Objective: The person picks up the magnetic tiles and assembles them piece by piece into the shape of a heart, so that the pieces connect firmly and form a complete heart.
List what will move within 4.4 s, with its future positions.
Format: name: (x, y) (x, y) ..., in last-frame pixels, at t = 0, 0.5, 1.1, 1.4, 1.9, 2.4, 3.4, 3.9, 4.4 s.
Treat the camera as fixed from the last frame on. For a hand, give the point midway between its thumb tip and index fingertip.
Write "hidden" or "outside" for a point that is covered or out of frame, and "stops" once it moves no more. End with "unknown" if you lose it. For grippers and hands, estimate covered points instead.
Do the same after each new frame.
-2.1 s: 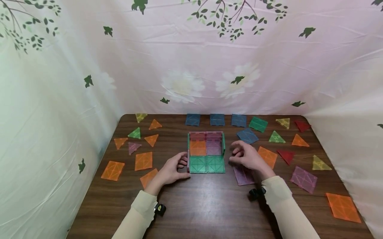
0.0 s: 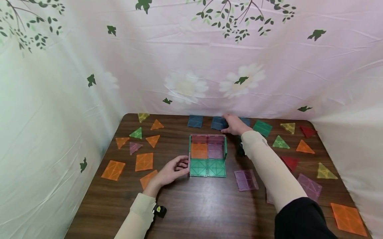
blue square magnetic tile: (219, 123) (228, 113) (243, 132) (240, 154) (227, 169) (227, 167) (227, 165) stops
right hand: (225, 124) (234, 115) (247, 135) (243, 157) (230, 171) (230, 168) (231, 167) (243, 173) (249, 180)

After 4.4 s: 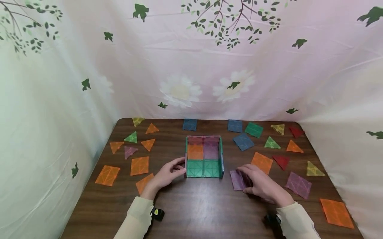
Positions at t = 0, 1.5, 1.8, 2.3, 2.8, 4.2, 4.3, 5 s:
purple square magnetic tile: (240, 180) (205, 164) (200, 168) (194, 173) (192, 174) (195, 174) stops
right hand: (244, 181) (211, 163) (203, 168) (198, 172) (196, 173) (247, 140) stops

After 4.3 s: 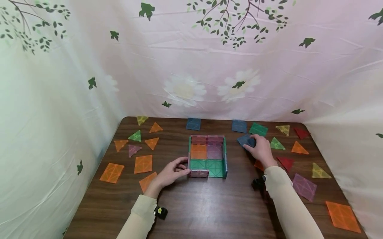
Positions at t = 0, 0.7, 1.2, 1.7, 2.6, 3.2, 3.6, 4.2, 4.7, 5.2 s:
blue square magnetic tile: (247, 141) (245, 143) (245, 149) (245, 148) (216, 161) (216, 165) (217, 166) (218, 168) (218, 172) (217, 174)
right hand: (251, 141) (249, 143) (251, 142) (252, 142) (221, 157) (217, 163) (219, 163) (217, 167) (216, 172) (216, 175)

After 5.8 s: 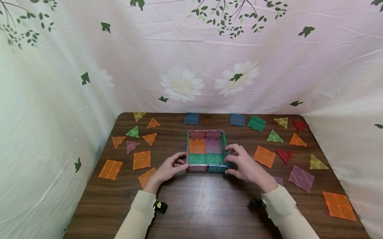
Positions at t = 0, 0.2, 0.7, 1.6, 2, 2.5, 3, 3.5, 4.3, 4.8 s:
blue square magnetic tile: (191, 119) (191, 119) (191, 119) (191, 119) (191, 119) (191, 119) (191, 119) (192, 118) (180, 121) (203, 137)
left hand: (189, 160) (190, 159) (189, 159) (190, 160) (190, 160) (190, 159) (186, 143) (193, 118) (183, 123) (205, 138)

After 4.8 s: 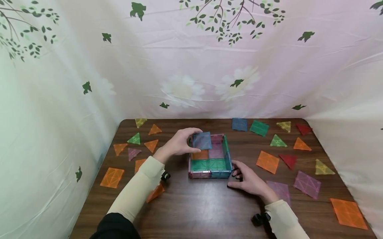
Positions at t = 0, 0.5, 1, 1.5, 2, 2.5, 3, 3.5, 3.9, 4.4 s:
orange square magnetic tile: (267, 162) (267, 162) (267, 162) (268, 160) (267, 160) (245, 138) (219, 141) stops
left hand: (204, 142) (201, 144) (200, 143) (194, 142) stops
right hand: (232, 173) (232, 173) (233, 174) (269, 161) (269, 163) (247, 141) (220, 143) (218, 143) (219, 142) (221, 141)

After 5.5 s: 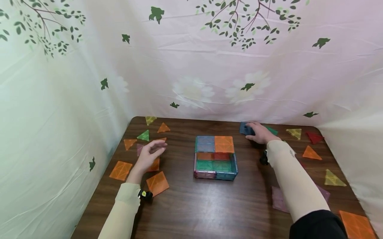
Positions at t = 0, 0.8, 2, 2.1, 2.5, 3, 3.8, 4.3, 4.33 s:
blue square magnetic tile: (247, 129) (239, 143) (227, 162) stops
orange square magnetic tile: (153, 165) (153, 165) (151, 162) (151, 162) (159, 154) (193, 158) (206, 161) stops
left hand: (167, 146) (153, 159) (155, 164) (155, 164) (162, 155) (198, 160) (213, 163) (205, 160) (204, 160)
right hand: (250, 131) (244, 146) (231, 165) (230, 165) (231, 165) (231, 166) (231, 166) (236, 164) (236, 164)

